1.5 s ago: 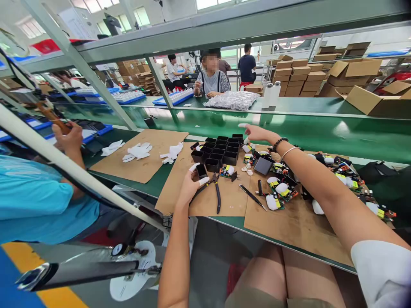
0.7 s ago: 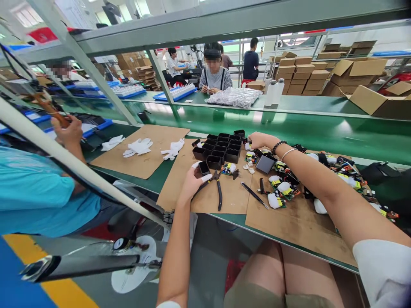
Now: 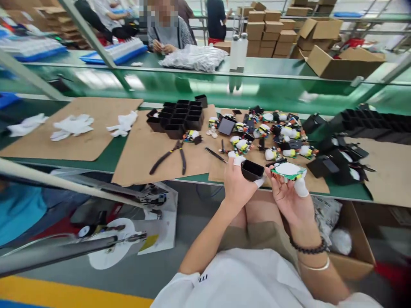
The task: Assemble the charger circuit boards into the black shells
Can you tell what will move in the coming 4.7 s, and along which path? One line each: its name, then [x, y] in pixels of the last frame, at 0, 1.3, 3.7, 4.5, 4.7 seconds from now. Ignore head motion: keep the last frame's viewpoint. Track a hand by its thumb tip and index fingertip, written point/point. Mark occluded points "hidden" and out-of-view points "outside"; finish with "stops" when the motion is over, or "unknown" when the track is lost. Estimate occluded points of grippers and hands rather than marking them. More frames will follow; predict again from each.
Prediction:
black charger shell: [252, 171] [287, 184] [295, 205] [282, 200] [277, 195]
charger circuit board with plug cap: [288, 172] [322, 193] [320, 216] [296, 204] [287, 198]
left hand: [262, 174]/[245, 160] [287, 194]/[293, 168] [299, 214]/[306, 189] [285, 210]/[287, 184] [280, 206]/[278, 179]
right hand: [292, 172]/[277, 167] [310, 210]/[341, 176] [302, 231]/[319, 188] [292, 219]/[322, 189] [295, 207]/[318, 185]

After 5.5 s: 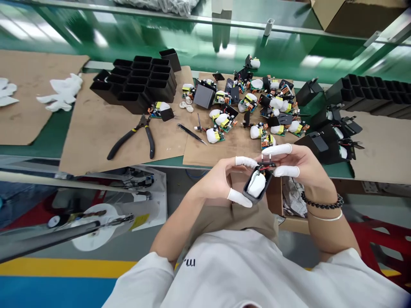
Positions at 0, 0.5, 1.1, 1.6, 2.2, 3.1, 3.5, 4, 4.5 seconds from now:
black charger shell: [256, 186] [253, 163] [253, 155] [254, 155] [255, 154] [252, 159] [249, 166] [274, 150] [265, 161]
charger circuit board with plug cap: [258, 182] [263, 160] hidden hidden hidden hidden hidden hidden hidden
charger circuit board with plug cap: [253, 63] [253, 63] [253, 63] [253, 63] [253, 63] hidden hidden [228, 31] [234, 85]
left hand: [253, 210]/[258, 171] [253, 172]/[251, 152] [243, 168]/[243, 149] [224, 170]/[223, 155] [241, 170]/[249, 146] unknown
right hand: [272, 173]/[267, 156] [272, 162]/[267, 156] [251, 163]/[253, 153] unknown

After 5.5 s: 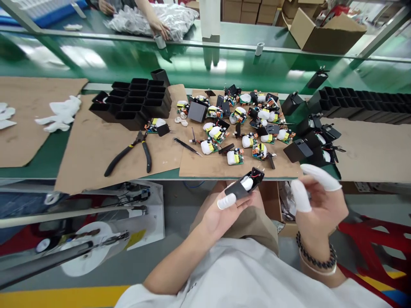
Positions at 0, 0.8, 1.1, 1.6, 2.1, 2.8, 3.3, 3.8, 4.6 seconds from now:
black charger shell: [239, 189] [228, 100] [224, 67] stops
charger circuit board with plug cap: [234, 157] [234, 157] [234, 157] [234, 157] [233, 156] [234, 156] [250, 184] [254, 209] hidden
black charger shell: [153, 108] [153, 108] [151, 112] [216, 164] [220, 163] [219, 164] [232, 184] [237, 196] [235, 201]
left hand: [237, 195]/[243, 184] [159, 138]/[156, 127] [160, 110]/[160, 110] [205, 175]/[216, 176] [222, 178]/[208, 152] [224, 179]/[211, 153] [243, 201]/[234, 164] [241, 207]/[241, 174] [235, 207]/[241, 177]

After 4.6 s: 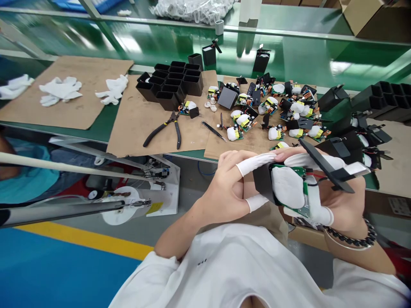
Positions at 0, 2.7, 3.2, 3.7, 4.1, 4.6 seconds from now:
left hand: [260, 191]/[276, 160] [256, 190]/[271, 164] [259, 193]/[273, 166] [261, 193]/[273, 167] [262, 197]/[267, 166] [262, 196]/[271, 165]

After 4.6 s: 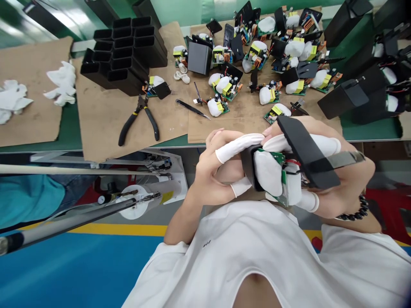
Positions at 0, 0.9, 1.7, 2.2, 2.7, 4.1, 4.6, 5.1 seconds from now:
charger circuit board with plug cap: [272, 174] [266, 149] [267, 149] [272, 157] [268, 121] hidden hidden hidden
black charger shell: [251, 167] [262, 167] [255, 155] [258, 159] [259, 127] [255, 124] [259, 125] [257, 128]
left hand: [254, 178]/[259, 139] [266, 183]/[266, 144] [259, 171]/[259, 138] [261, 172]/[264, 142] [256, 142]/[255, 116] [253, 141]/[237, 110] [264, 130]/[263, 106] [262, 133]/[252, 103]
right hand: [277, 188]/[269, 147] [275, 149]/[287, 117] [288, 133]/[274, 123] [290, 144]/[277, 137] [281, 137]/[267, 125] [249, 134]/[248, 121] [251, 136]/[256, 115] [253, 134]/[249, 119]

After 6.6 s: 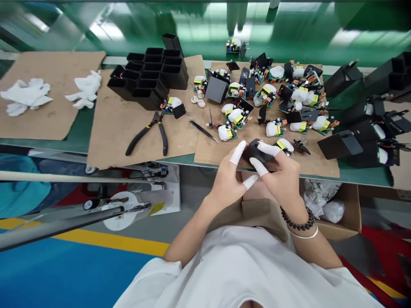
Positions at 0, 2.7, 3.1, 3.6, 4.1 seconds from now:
black charger shell: [258, 154] [279, 10] stops
charger circuit board with plug cap: [234, 46] hidden [263, 58] [273, 161] [267, 149]
right hand: [250, 159]/[254, 147] [302, 3]/outside [265, 102]/[272, 74] [289, 151]/[261, 141] [260, 158]/[272, 130]

